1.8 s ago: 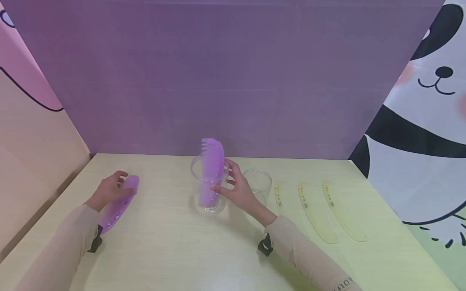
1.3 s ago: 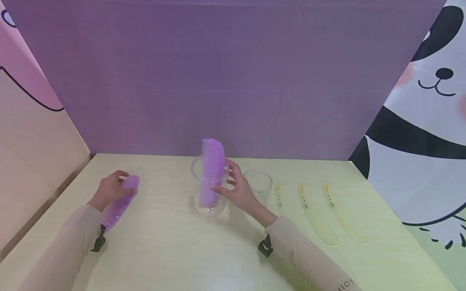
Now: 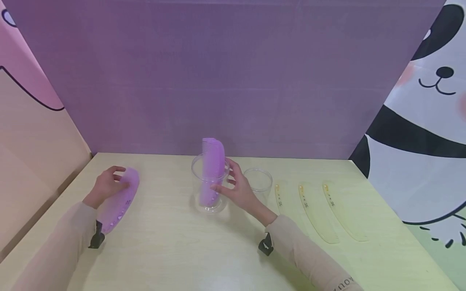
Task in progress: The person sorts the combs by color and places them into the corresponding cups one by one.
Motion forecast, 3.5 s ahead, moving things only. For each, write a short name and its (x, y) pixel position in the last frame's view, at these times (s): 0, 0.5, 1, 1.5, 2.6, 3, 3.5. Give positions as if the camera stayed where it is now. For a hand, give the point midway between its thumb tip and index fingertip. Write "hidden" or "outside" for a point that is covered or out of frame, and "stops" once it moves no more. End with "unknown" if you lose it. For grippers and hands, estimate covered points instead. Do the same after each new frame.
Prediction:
purple comb: (120, 201) (121, 198) (125, 191) (131, 175) (155, 146) (169, 135) hidden
left hand: (141, 176) (143, 171) (148, 163) (150, 149) (167, 125) (179, 115) unknown

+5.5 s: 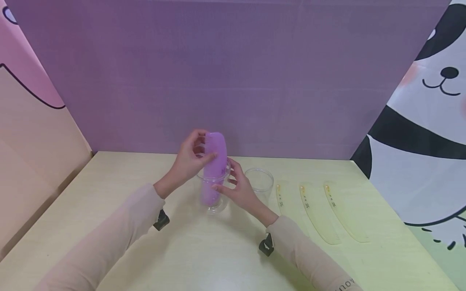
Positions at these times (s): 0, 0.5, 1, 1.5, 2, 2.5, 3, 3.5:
purple comb: (215, 167) (214, 172) (213, 175) (212, 175) (211, 175) (211, 176) (211, 176) hidden
left hand: (224, 146) (225, 151) (225, 156) (223, 153) (221, 151) stops

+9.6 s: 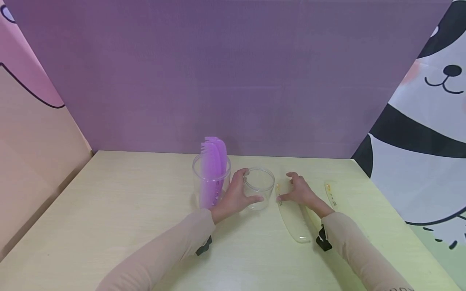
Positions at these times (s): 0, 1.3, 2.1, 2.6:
pale yellow comb: (290, 209) (293, 205) (299, 177) hidden
right hand: (289, 184) (299, 173) (308, 150) unknown

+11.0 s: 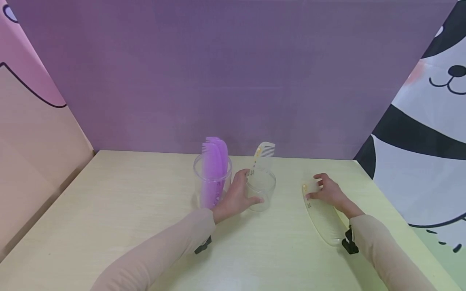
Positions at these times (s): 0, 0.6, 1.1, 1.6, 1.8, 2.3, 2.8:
pale yellow comb: (322, 212) (323, 210) (322, 202) (319, 187) (315, 180) (310, 165) hidden
right hand: (315, 185) (320, 178) (322, 171) (324, 156) (323, 151) (321, 139) unknown

